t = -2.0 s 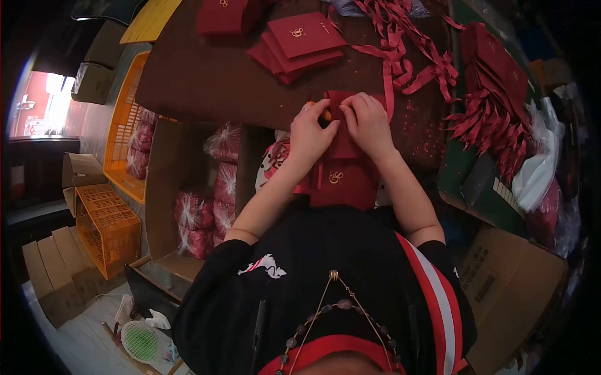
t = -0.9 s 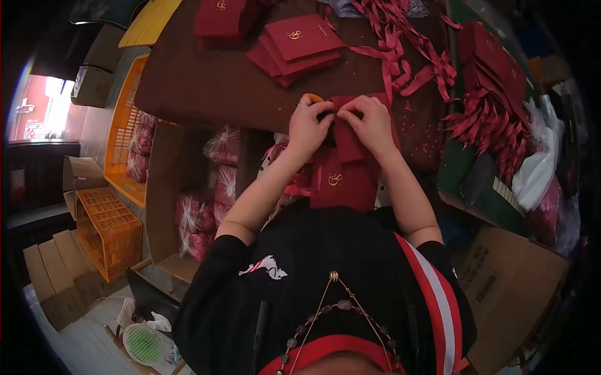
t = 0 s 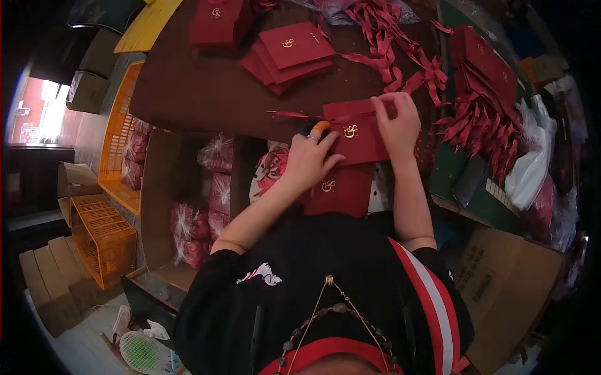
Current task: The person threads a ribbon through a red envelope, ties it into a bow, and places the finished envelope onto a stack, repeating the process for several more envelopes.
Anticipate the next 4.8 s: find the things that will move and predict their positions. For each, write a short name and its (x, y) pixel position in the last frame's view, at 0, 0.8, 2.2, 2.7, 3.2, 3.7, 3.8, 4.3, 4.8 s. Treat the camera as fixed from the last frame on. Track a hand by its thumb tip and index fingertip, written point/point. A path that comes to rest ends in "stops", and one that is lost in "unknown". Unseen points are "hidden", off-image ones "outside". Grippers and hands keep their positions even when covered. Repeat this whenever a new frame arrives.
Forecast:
red paper envelope with gold logo: (359, 131) (355, 115) (356, 115) (357, 118) (358, 117) (362, 118) (358, 117) (361, 119) (324, 120)
red satin ribbon: (315, 116) (320, 96) (325, 99) (325, 102) (325, 102) (320, 122) (314, 128) (315, 105) hidden
red satin ribbon: hidden hidden hidden hidden hidden hidden hidden (414, 82) (403, 119)
left hand: (341, 157)/(335, 133) (327, 130)/(316, 117) (325, 135)/(320, 119) (320, 131)/(321, 119) (327, 133)/(328, 125) (284, 121)/(290, 118) (268, 131)/(272, 128) (324, 146)/(335, 134) (295, 86)/(293, 79)
right hand: (372, 100)/(382, 99) (342, 125)/(344, 118) (336, 133)/(339, 130) (338, 131)/(343, 126) (338, 133)/(343, 127) (347, 132)/(363, 118) (346, 132)/(361, 120) (375, 98)/(382, 92) (396, 141)/(396, 133)

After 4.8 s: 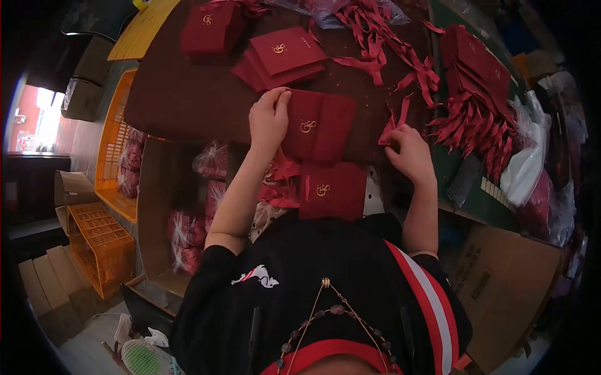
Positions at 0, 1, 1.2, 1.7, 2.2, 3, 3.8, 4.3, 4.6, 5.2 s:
red paper envelope with gold logo: (317, 126) (332, 139) (331, 140) (334, 139) (339, 138) (329, 144) (328, 143) (330, 144) (335, 139) (345, 129)
red satin ribbon: hidden hidden hidden (283, 131) (276, 118) (263, 119) (262, 121) (261, 123) (265, 122) (283, 108)
red satin ribbon: (396, 122) (391, 122) (389, 123) (388, 123) (391, 123) (388, 127) (383, 126) (320, 125) (332, 124) (312, 101)
left hand: (287, 93)/(285, 85) (317, 134)/(304, 117) (317, 134)/(306, 116) (320, 141)/(312, 121) (315, 126)/(317, 115) (298, 130)/(296, 127) (290, 128)/(287, 126) (316, 148)/(304, 123) (322, 151)/(308, 122) (329, 138)/(308, 119)
right hand: (390, 144)/(389, 136) (328, 118)/(326, 113) (326, 118)/(324, 114) (323, 124)/(323, 120) (325, 125)/(330, 112) (323, 132)/(325, 113) (322, 132)/(324, 111) (327, 138)/(326, 114) (380, 139)/(383, 128) (388, 113)/(384, 99)

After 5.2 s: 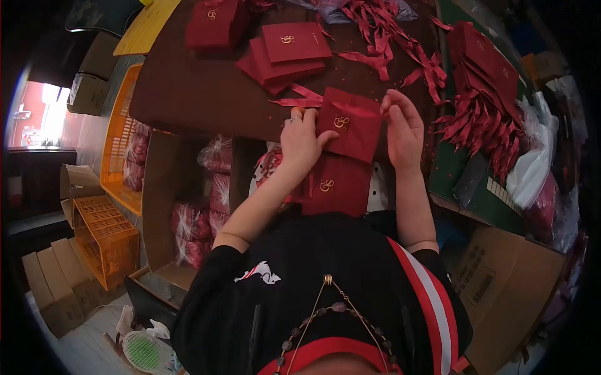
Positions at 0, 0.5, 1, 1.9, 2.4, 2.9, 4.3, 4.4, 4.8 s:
red paper envelope with gold logo: (349, 124) (347, 122) (347, 122) (351, 124) (354, 123) (360, 126) (364, 123) (364, 124) (345, 173)
red satin ribbon: (286, 102) (288, 104) (287, 102) hidden hidden hidden (305, 104) (306, 104) hidden
red satin ribbon: (315, 96) (310, 98) (308, 98) (310, 98) (313, 98) (315, 99) (311, 133) (313, 132) hidden
left hand: (333, 133)/(312, 113) (323, 137)/(310, 126) (322, 142)/(316, 126) (321, 143)/(317, 130) (324, 143)/(321, 128) (323, 138)/(325, 127) (277, 141)/(275, 125) (300, 145)/(290, 108) (325, 201)/(328, 177)
right hand: (392, 108)/(388, 94) (334, 127)/(337, 122) (330, 134)/(331, 131) (330, 137)/(333, 134) (330, 140)/(332, 138) (337, 139)/(342, 134) (346, 149)/(356, 113) (345, 149)/(355, 115) (394, 98)/(398, 90)

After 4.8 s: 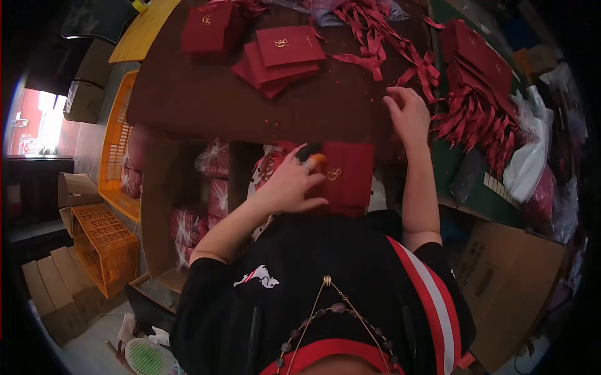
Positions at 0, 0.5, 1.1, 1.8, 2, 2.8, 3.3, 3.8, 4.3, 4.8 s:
red paper envelope with gold logo: (342, 173) (336, 191) stops
red paper envelope with gold logo: (290, 45) (288, 45) (331, 123) (330, 122) (331, 127) (334, 133) (337, 137) (341, 143) (344, 142) (349, 143)
red satin ribbon: hidden (408, 77) (393, 86) (378, 104) (376, 103) (373, 105) (374, 105) (378, 107) (304, 126) (331, 117)
left hand: (323, 202)/(325, 178) (296, 82)/(285, 58) (315, 163)/(313, 144) (315, 120)/(300, 100) (317, 120)/(302, 104) (318, 128)/(311, 113) (318, 133)/(311, 112) (313, 123)/(314, 112) (274, 131)/(273, 126) (334, 158)/(330, 135)
right hand: (388, 98)/(392, 90) (393, 93)/(395, 91) (373, 106)/(374, 102) (332, 117)/(335, 114) (327, 109)/(328, 105) (324, 117)/(327, 113) (322, 119)/(325, 114) (323, 122)/(327, 118) (332, 128)/(341, 100) (350, 90)/(357, 87)

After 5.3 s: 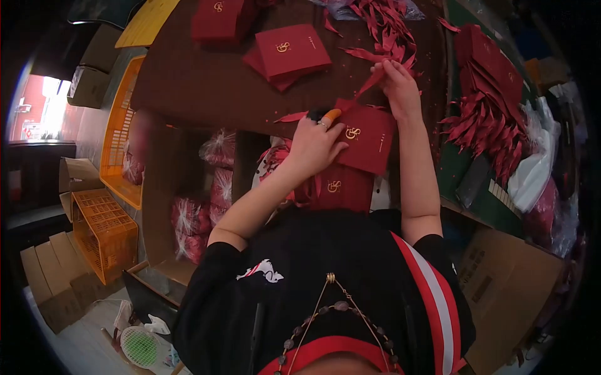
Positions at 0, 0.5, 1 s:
red paper envelope with gold logo: (360, 137) (361, 120) (362, 121)
red satin ribbon: (359, 94) (322, 99) (322, 99)
left hand: (344, 146)/(342, 125) (344, 129)/(325, 109) (340, 143)/(323, 117)
right hand: (387, 62)/(380, 60) (355, 113)/(354, 106) (351, 120)/(352, 117)

